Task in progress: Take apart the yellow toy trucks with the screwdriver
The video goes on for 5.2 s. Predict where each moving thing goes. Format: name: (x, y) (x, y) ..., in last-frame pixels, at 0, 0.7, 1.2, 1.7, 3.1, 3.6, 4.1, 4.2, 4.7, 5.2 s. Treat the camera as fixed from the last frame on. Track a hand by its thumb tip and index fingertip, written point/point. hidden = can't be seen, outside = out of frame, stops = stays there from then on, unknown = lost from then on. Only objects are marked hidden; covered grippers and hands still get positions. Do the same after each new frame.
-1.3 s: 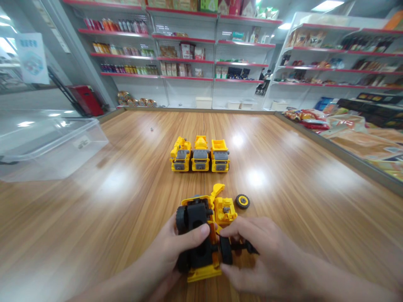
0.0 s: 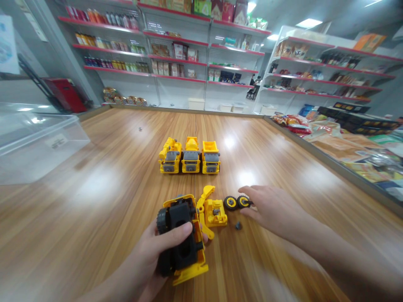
yellow toy truck with gray cab roof: (182, 237) (182, 239) (182, 239) (185, 240) (189, 249) (195, 252) (194, 254) (193, 256) (194, 260) (195, 261)
black toy screwdriver: hidden (243, 223) (246, 193) (230, 211) (242, 235) (238, 228) (240, 235) (239, 235) (238, 242) (240, 249)
black and yellow toy wheel: (162, 221) (161, 221) (161, 220) (165, 220) (206, 222) (214, 226) (215, 233) (214, 234) (216, 242) (217, 244)
black and yellow toy wheel: (164, 263) (165, 263) (164, 263) (168, 263) (200, 275) (221, 270) (216, 275) (215, 276) (215, 285) (219, 287)
small gray toy screw: (238, 226) (236, 225) hidden hidden hidden (219, 212) stops
left hand: (196, 221)/(195, 218) (192, 221)/(194, 217) (187, 222)/(193, 217) (188, 226)/(192, 217) (194, 229)/(203, 213) (205, 253)/(201, 211) (208, 265)/(203, 213) (206, 269)/(203, 214) (204, 270)/(208, 222) (206, 263)/(205, 220)
right hand: (245, 207)/(243, 198) (242, 221)/(239, 227) (237, 193)/(236, 199) (221, 212)/(215, 213) (228, 233)/(227, 245) (225, 227)/(230, 240) (226, 235)/(237, 252) (225, 236)/(236, 252) (224, 244)/(241, 262) (227, 248)/(230, 259)

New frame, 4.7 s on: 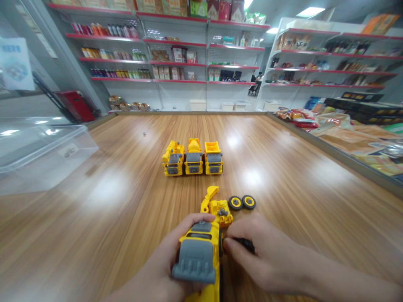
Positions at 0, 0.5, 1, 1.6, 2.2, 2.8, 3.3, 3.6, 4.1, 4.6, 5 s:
black toy screwdriver: (243, 243) (246, 250) (245, 244) (243, 244) (244, 244) (245, 249) (247, 250) (241, 242) (242, 244) (250, 220) (249, 227)
black and yellow toy wheel: (221, 243) (221, 246) (220, 243) (220, 243) (220, 244) (221, 244) (221, 244) (219, 241) (221, 243) (242, 221) (243, 222)
left hand: (210, 272)/(213, 223) (212, 264)/(210, 221) (210, 235)/(209, 218) (209, 258)/(206, 216) (212, 283)/(210, 221) (211, 267)/(209, 219) (210, 273)/(209, 219) (207, 281)/(209, 219) (212, 274)/(209, 220) (210, 266)/(207, 220) (207, 264)/(207, 221)
right hand: (229, 245)/(247, 263) (232, 249)/(236, 261) (231, 242)/(234, 256) (230, 242)/(232, 254) (230, 242)/(229, 252) (229, 246)/(234, 259) (232, 247)/(233, 259) (236, 255)/(221, 236) (229, 258)/(225, 242) (248, 232)/(243, 223) (249, 229)/(243, 219)

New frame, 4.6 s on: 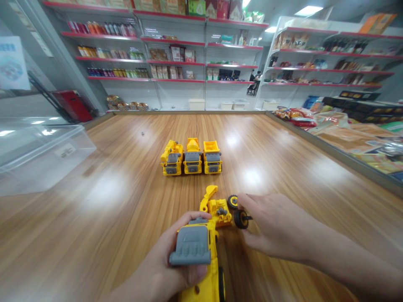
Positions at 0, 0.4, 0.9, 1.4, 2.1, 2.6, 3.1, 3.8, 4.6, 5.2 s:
yellow toy truck with gray cab roof: (197, 258) (197, 258) (197, 258) (193, 248) stops
black toy screwdriver: (249, 218) (247, 225) (245, 236) (243, 249) (243, 254) (239, 251) (235, 248) (234, 249) (238, 245) (242, 245)
black and yellow toy wheel: (222, 284) (221, 284) (221, 286) (217, 254) (219, 256) (218, 253) (217, 251) (218, 252) (215, 249) (217, 252)
left hand: (209, 264)/(206, 219) (206, 262)/(206, 220) (204, 265)/(205, 215) (201, 237)/(191, 203) (208, 248)/(195, 208) (205, 234)/(196, 206) (206, 241)/(194, 204) (205, 239)/(194, 204) (202, 236)/(190, 202) (203, 239)/(191, 203)
right hand: (247, 231)/(242, 221) (248, 227)/(242, 217) (243, 224)/(241, 219) (233, 253)/(233, 262) (228, 257)/(234, 272) (231, 257)/(233, 266) (232, 257)/(233, 263) (233, 268)/(223, 253) (236, 252)/(221, 240) (230, 248)/(217, 232)

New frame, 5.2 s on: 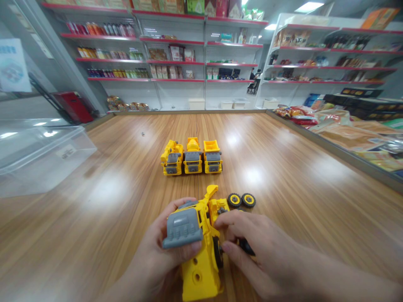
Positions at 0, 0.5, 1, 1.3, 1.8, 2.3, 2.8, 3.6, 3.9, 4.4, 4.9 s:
yellow toy truck with gray cab roof: (195, 249) (195, 248) (195, 248) (195, 248) (195, 250) (196, 251) (195, 251) (209, 251) (217, 248) (216, 245) (215, 210)
black toy screwdriver: (244, 245) (245, 246) (244, 245) (240, 247) (236, 249) (250, 226) (251, 227) (252, 230) (252, 228) (253, 219) (266, 215)
black and yellow toy wheel: (218, 253) (218, 251) (218, 251) (217, 250) (220, 254) (240, 229) (256, 219) hidden hidden hidden hidden
left hand: (204, 240)/(192, 204) (203, 238)/(191, 203) (204, 239)/(192, 203) (203, 238)/(191, 203) (205, 240)/(193, 204) (206, 240)/(193, 205) (205, 239)/(193, 204) (198, 247)/(206, 207) (206, 244)/(211, 209) (204, 225)/(209, 210) (184, 210)/(204, 217)
right hand: (232, 249)/(218, 233) (232, 248)/(218, 235) (230, 247)/(217, 236) (235, 254)/(218, 236) (231, 269)/(221, 253) (249, 237)/(246, 228) (263, 223)/(260, 214) (231, 233)/(225, 210) (228, 235)/(219, 208) (232, 225)/(226, 211) (239, 213)/(233, 203)

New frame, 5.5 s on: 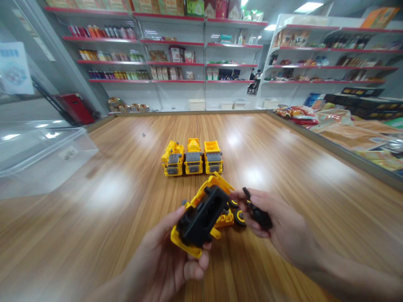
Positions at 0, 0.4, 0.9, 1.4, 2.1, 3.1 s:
yellow toy truck with gray cab roof: (201, 215) (201, 226) (205, 233) (204, 233) (202, 240) (209, 244)
black toy screwdriver: (258, 211) (248, 211) (249, 215) (248, 214) (250, 227) (251, 234)
left hand: (188, 212)/(208, 222) (191, 216)/(212, 223) (202, 223)/(210, 216) (205, 227)/(204, 222) (194, 218)/(210, 224) (209, 251)/(208, 236)
right hand: (248, 194)/(237, 206) (235, 215)/(231, 213) (233, 213)/(230, 216) (231, 209)/(234, 221) (236, 225)/(236, 235) (234, 230)/(250, 248)

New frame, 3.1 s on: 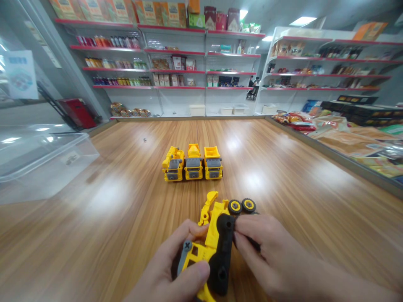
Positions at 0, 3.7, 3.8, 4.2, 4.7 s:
yellow toy truck with gray cab roof: (209, 252) (207, 249) (205, 242) (202, 238) (209, 248)
black toy screwdriver: (251, 242) (249, 231) (249, 231) (250, 228) (250, 233)
left hand: (209, 259)/(208, 244) (201, 254)/(203, 233) (200, 245)/(202, 228) (194, 230)/(203, 223) (205, 245)/(207, 234)
right hand: (234, 238)/(250, 256) (229, 230)/(232, 244) (231, 229)/(237, 244) (234, 228)/(230, 232) (230, 235)/(234, 248)

